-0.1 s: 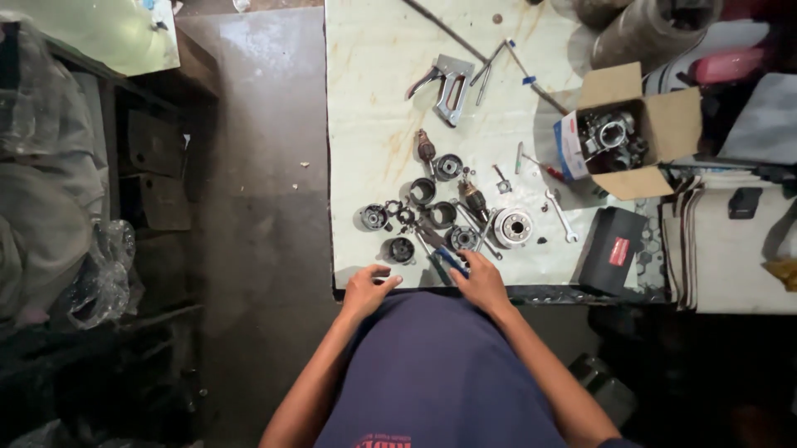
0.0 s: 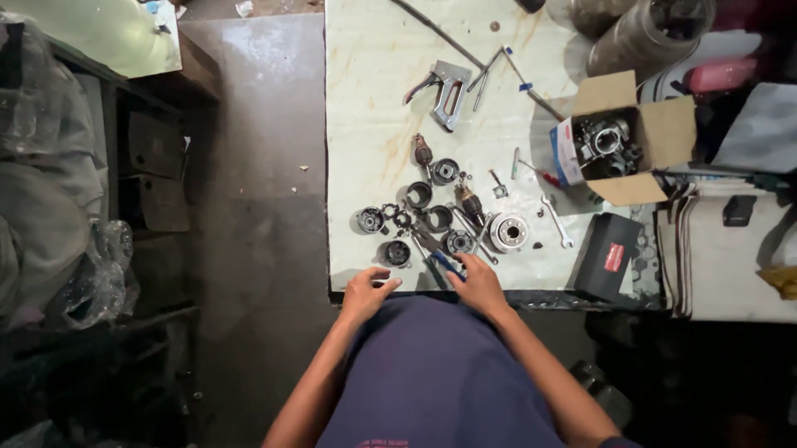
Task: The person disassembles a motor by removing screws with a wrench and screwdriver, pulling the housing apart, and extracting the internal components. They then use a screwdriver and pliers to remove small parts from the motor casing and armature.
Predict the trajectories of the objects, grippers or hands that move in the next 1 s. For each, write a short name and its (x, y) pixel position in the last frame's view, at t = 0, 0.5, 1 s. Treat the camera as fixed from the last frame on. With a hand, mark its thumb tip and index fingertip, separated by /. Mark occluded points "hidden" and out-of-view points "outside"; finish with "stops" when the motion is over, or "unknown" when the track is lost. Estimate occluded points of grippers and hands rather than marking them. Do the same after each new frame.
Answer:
right hand: (449, 274)/(456, 255) (452, 267)/(457, 248) (647, 201)/(692, 157)

